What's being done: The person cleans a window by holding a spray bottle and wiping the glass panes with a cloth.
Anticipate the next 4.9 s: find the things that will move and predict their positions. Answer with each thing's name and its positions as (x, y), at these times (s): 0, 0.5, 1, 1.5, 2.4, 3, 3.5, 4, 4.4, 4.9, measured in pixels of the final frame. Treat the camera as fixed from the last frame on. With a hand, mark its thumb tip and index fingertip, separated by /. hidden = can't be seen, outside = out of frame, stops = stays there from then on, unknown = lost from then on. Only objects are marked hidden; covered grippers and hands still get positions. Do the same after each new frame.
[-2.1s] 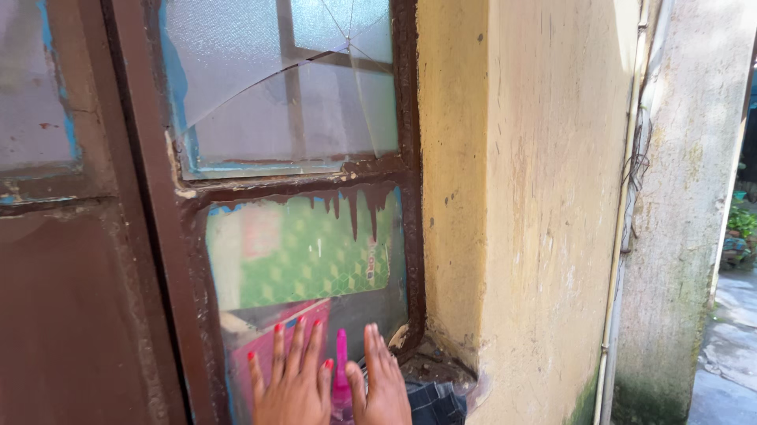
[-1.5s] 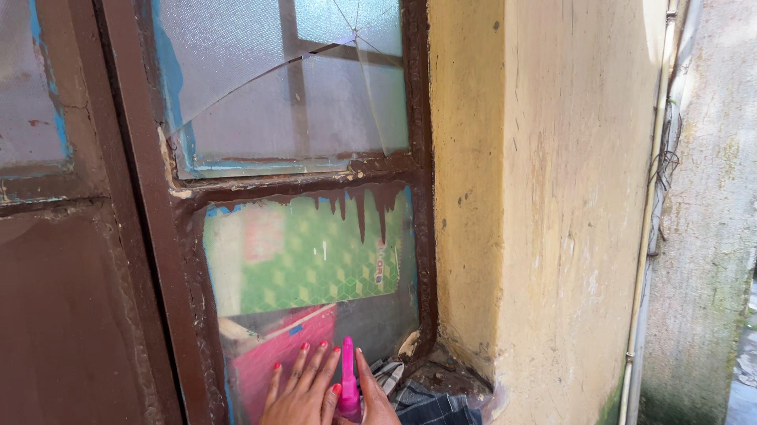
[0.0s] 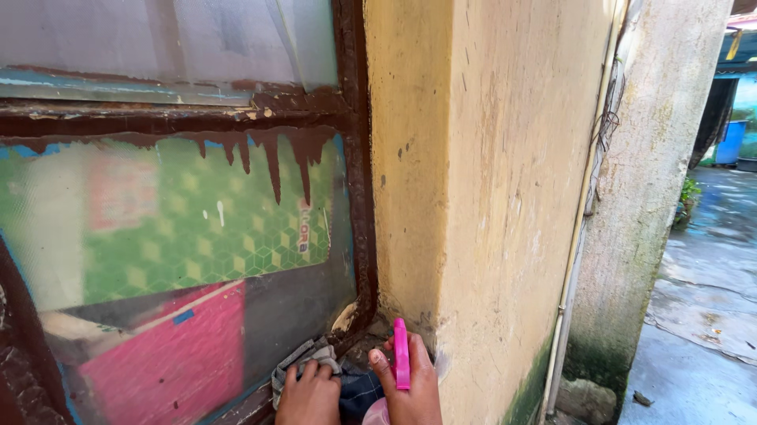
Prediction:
pink spray bottle: (390, 401) (327, 348) (31, 261) hidden hidden hidden hidden hidden hidden hidden
grey checked cloth: (337, 380) (288, 252) hidden hidden hidden hidden hidden hidden hidden hidden
left hand: (336, 411)/(331, 387) (298, 250)/(273, 253) outside unknown
right hand: (373, 351)/(392, 341) (322, 275)/(340, 268) (35, 105)/(94, 114) unknown

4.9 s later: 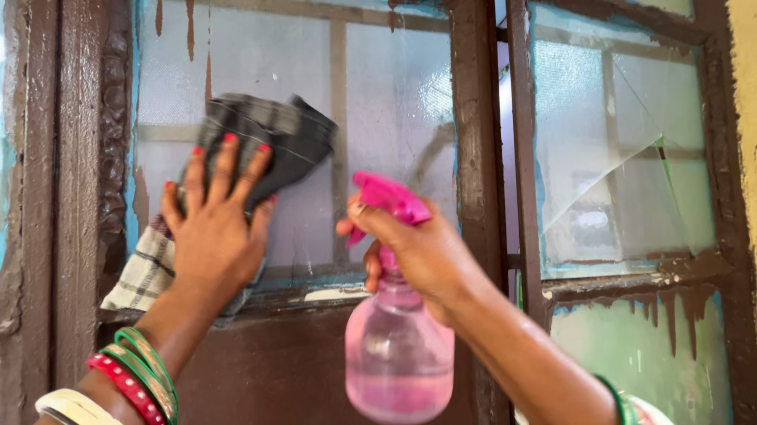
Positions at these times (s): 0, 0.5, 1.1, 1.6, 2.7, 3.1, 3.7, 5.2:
pink spray bottle: (399, 321) (402, 309) (459, 291) (486, 290) (463, 285) (433, 275) (397, 275) (313, 286)
grey checked cloth: (227, 195) (196, 189) (234, 155) (244, 145) (263, 165) (294, 224) (246, 208) (182, 244)
left hand: (273, 204)/(268, 152) (239, 193)/(223, 143) (281, 160)/(257, 107) (284, 158)/(260, 99) (307, 175)/(284, 114) (347, 252)/(350, 187) (298, 217)/(294, 157) (245, 250)/(235, 182)
right hand: (357, 208)/(351, 201) (358, 194)/(361, 210) (425, 176)/(424, 194) (441, 169)/(435, 191) (411, 159)/(407, 196) (400, 132)/(391, 163) (348, 126)/(342, 163) (261, 151)/(261, 184)

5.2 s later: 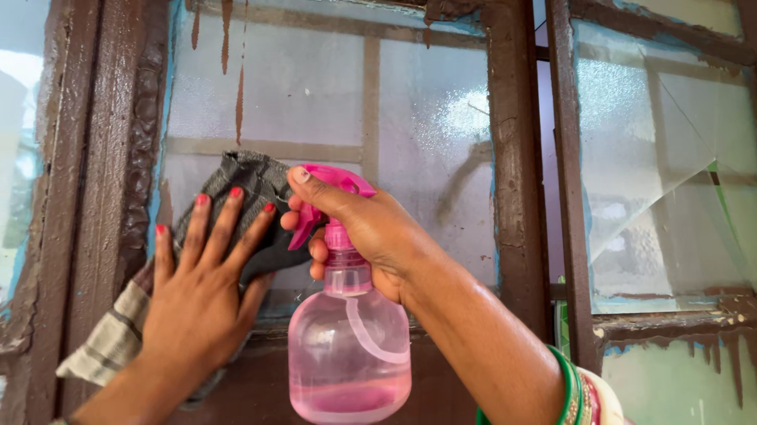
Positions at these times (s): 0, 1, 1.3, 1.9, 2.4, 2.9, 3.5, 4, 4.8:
pink spray bottle: (348, 319) (381, 295) (369, 262) (442, 293) (447, 292) (439, 304) (462, 319) (485, 325) (507, 325)
grey checked cloth: (207, 266) (239, 237) (204, 151) (236, 142) (232, 163) (210, 169) (218, 142) (243, 145) (289, 195)
left hand: (271, 273)/(265, 200) (276, 251)/(256, 187) (247, 156)/(212, 101) (317, 154)/(268, 86) (297, 173)/(274, 113) (286, 180)/(243, 117) (287, 150)/(258, 92) (301, 152)/(272, 91) (359, 208)/(333, 144)
right hand: (299, 169)/(295, 204) (326, 152)/(321, 182) (344, 124)/(340, 155) (409, 144)/(400, 176) (415, 133)/(402, 169) (405, 148)/(396, 182) (423, 153)/(409, 189) (447, 155)/(427, 191) (479, 157)/(456, 190)

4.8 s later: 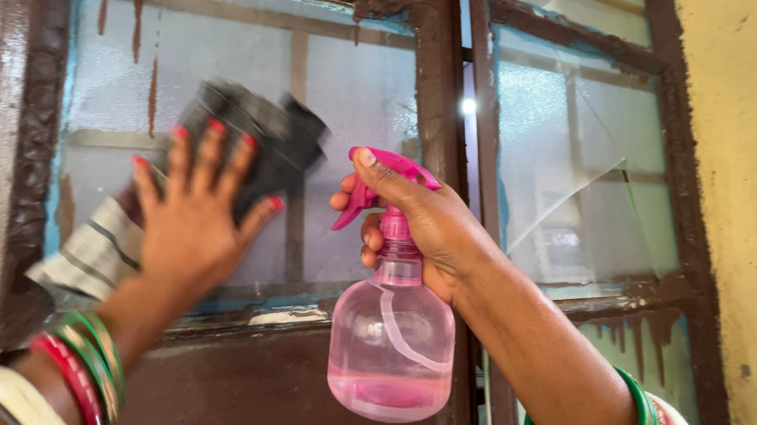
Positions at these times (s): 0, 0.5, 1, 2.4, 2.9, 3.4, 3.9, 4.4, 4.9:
pink spray bottle: (393, 313) (355, 325) (305, 304) (413, 299) (375, 268) (435, 304) (511, 323) (534, 344) (513, 349)
grey checked cloth: (195, 189) (139, 186) (90, 203) (238, 187) (246, 170) (239, 146) (315, 237) (371, 267) (342, 264)
left hand: (274, 202)/(245, 137) (199, 182)/(176, 125) (153, 198)/(137, 143) (304, 192)/(289, 136) (306, 186)/(288, 128) (291, 157)/(274, 99) (361, 252)/(372, 196) (424, 275)/(422, 230) (387, 277)/(383, 221)
right hand: (364, 152)/(352, 183) (321, 167)/(314, 199) (263, 147)/(264, 184) (386, 158)/(376, 189) (344, 119)/(340, 159) (402, 144)/(386, 182) (466, 173)/(445, 208) (492, 202)/(467, 234) (481, 200)/(458, 230)

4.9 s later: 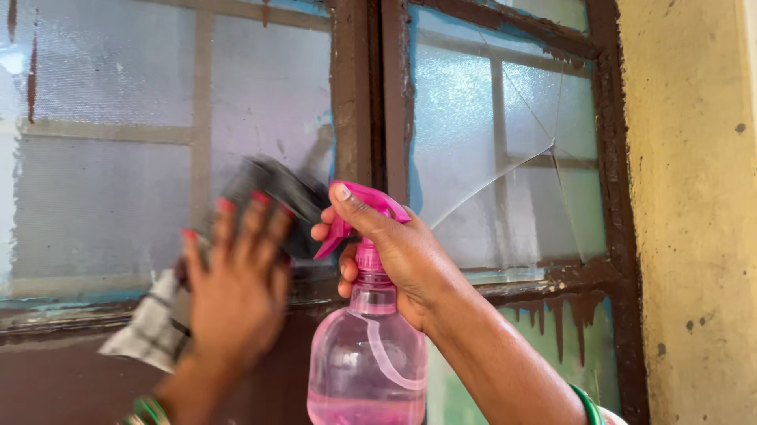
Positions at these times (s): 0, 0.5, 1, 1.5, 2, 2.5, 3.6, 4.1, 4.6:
pink spray bottle: (369, 336) (312, 383) outside outside outside outside outside (240, 357) (277, 328)
grey checked cloth: (231, 254) (164, 212) (100, 338) (115, 352) (142, 394) (152, 406) (147, 329) (122, 299) (176, 265)
left hand: (283, 266)/(277, 210) (214, 231)/(219, 175) (141, 362)/(137, 300) (173, 378)/(154, 309) (205, 406)/(200, 343) (227, 416)/(207, 360) (213, 341)/(208, 285) (149, 291)/(135, 237) (211, 257)/(199, 202)
right hand: (339, 188)/(330, 219) (296, 233)/(293, 258) (213, 294)/(220, 316) (202, 326)/(207, 352) (250, 324)/(248, 348) (250, 339)/(249, 359) (248, 279)/(249, 304) (182, 212)/(197, 248) (229, 187)/(236, 219)

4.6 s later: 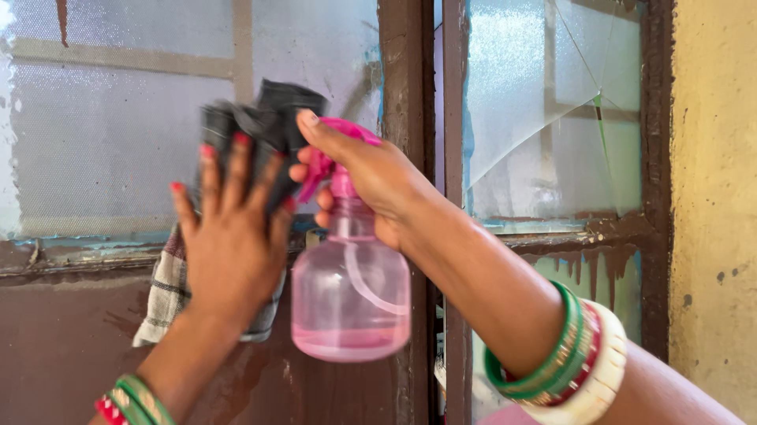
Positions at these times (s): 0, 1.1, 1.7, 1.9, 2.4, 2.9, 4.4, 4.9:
pink spray bottle: (351, 266) (311, 259) (314, 280) (326, 276) (333, 280) (296, 291) (250, 282) (217, 289)
grey checked cloth: (234, 207) (190, 194) (164, 154) (101, 111) (85, 105) (74, 120) (98, 129) (30, 140)
left hand: (268, 199)/(254, 141) (252, 201)/(235, 134) (226, 161)/(202, 93) (188, 120)/(126, 41) (157, 120)/(127, 49) (156, 125)/(116, 52) (168, 115)/(105, 30) (98, 121)/(36, 38)
right hand: (304, 116)/(302, 155) (248, 84)/(250, 140) (259, 109)/(259, 154) (270, 112)/(272, 157) (281, 120)/(279, 163) (234, 122)/(239, 166) (183, 106)/(194, 155) (138, 118)/(152, 167)

